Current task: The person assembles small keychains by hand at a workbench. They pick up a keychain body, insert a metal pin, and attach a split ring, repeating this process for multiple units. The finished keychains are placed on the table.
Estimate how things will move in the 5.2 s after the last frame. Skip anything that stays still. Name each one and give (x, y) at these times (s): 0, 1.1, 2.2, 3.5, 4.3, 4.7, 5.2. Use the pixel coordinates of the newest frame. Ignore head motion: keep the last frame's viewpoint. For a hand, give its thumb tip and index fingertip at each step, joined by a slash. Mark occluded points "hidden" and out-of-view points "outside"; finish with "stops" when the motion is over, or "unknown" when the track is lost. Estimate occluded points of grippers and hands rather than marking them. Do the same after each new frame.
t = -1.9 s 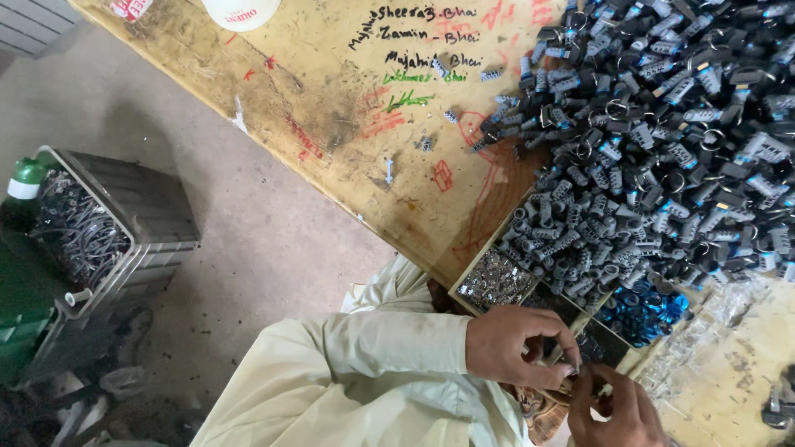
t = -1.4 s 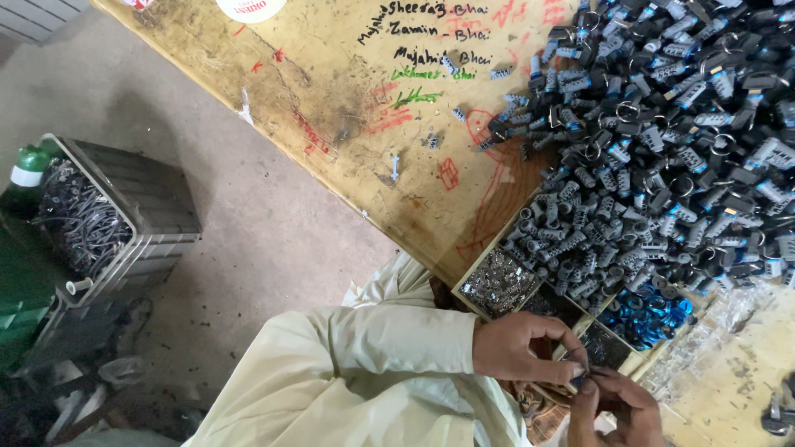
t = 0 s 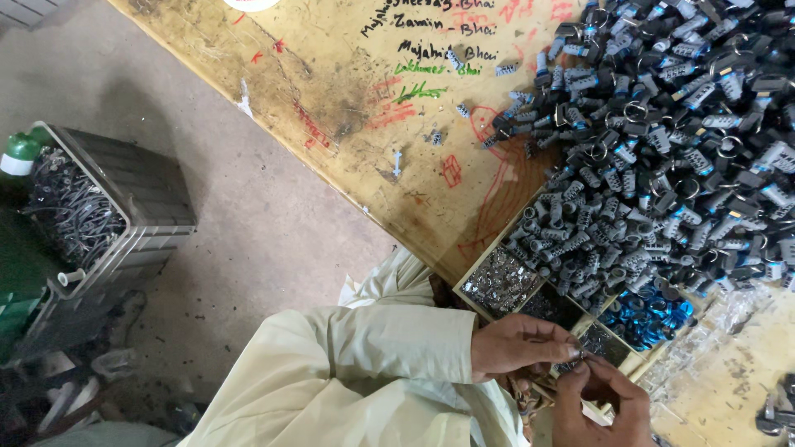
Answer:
grey lock cylinder: hidden hidden hidden (557, 368) (569, 353) (586, 381) (576, 373)
blue metal cap: hidden hidden hidden hidden hidden (590, 389) (558, 385)
small metal shutter disc: (581, 355) (558, 356) (554, 350) (549, 363) hidden hidden hidden
left hand: (574, 351)/(582, 357) (547, 361)/(554, 357) (546, 350)/(552, 344) (537, 369)/(537, 350) (550, 367)/(569, 359) (568, 384)/(595, 368) (559, 377)/(588, 363)
right hand: (578, 363)/(599, 368) (564, 371)/(571, 370) (627, 345)/(641, 339) (561, 375)/(578, 363) (617, 369)/(633, 370) (593, 394)/(607, 387) (564, 400)/(574, 392)

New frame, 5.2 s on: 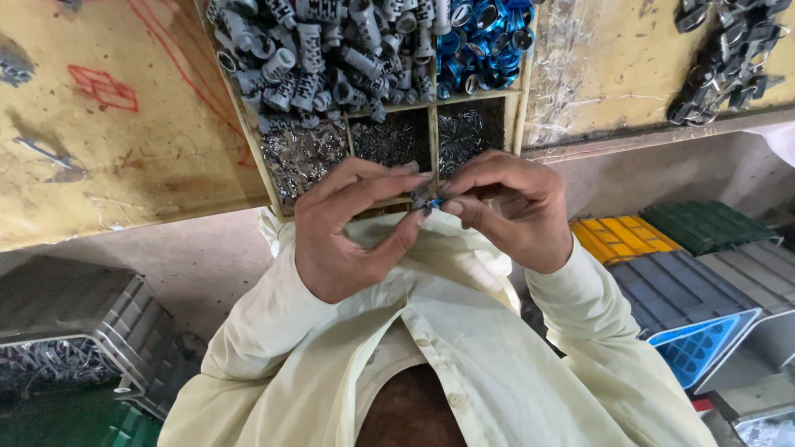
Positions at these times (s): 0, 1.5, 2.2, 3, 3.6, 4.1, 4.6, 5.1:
grey lock cylinder: (421, 197) (430, 217) (481, 148) (552, 52) stops
blue metal cap: (436, 202) (445, 220) (496, 152) (568, 58) stops
black-headed keys on a ring: hidden (495, 206) (438, 273) (591, 65) stops
small metal shutter disc: hidden hidden hidden hidden (353, 178) (421, 188) (421, 194) (417, 199)
left hand: (414, 215)/(421, 175) (434, 228)/(453, 202) (413, 295)/(423, 260) (321, 199)/(315, 188) (343, 204)/(340, 186) (395, 199)/(397, 179) (400, 202)/(406, 180) (397, 206)/(403, 189)
right hand: (454, 208)/(456, 192) (504, 226)/(518, 201) (445, 290)/(439, 273) (398, 161)/(392, 153) (413, 184)/(416, 169) (443, 184)/(442, 173) (440, 197)/(445, 195) (437, 200)/(444, 201)

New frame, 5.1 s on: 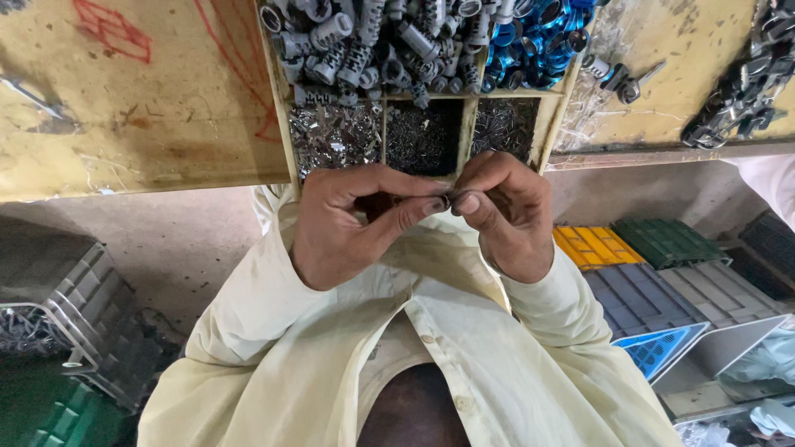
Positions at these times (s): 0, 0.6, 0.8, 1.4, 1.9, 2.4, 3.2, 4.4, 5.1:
grey lock cylinder: hidden hidden hidden hidden hidden hidden (457, 175) (461, 216) (453, 204)
small metal shutter disc: (447, 199) (443, 195) (451, 203) (465, 203) (481, 190) (473, 187) (409, 204) hidden hidden
left hand: (431, 204)/(438, 188) (430, 210)/(434, 185) (440, 217)/(446, 195) (451, 217)/(457, 197) (460, 194)/(480, 191) (453, 190)/(474, 188) (395, 210)/(397, 198) (449, 238)/(451, 203) (438, 231)/(454, 187)
right hand: (466, 202)/(471, 204) (503, 150)/(513, 144) (494, 151)/(505, 148) (506, 153)/(516, 148) (491, 193)/(514, 189) (481, 191)/(501, 191) (447, 179)/(470, 158) (445, 216)/(474, 196) (534, 137)/(553, 135)

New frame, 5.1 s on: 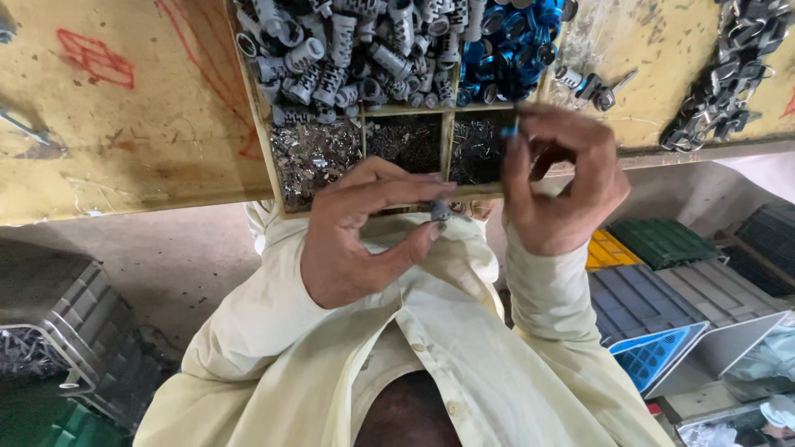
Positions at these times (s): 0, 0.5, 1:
grey lock cylinder: (439, 211) (427, 223) (426, 211)
blue metal cap: (509, 130) (444, 211) (459, 216)
right hand: (513, 144)/(530, 142) (449, 218)/(468, 191) (475, 216)/(482, 201)

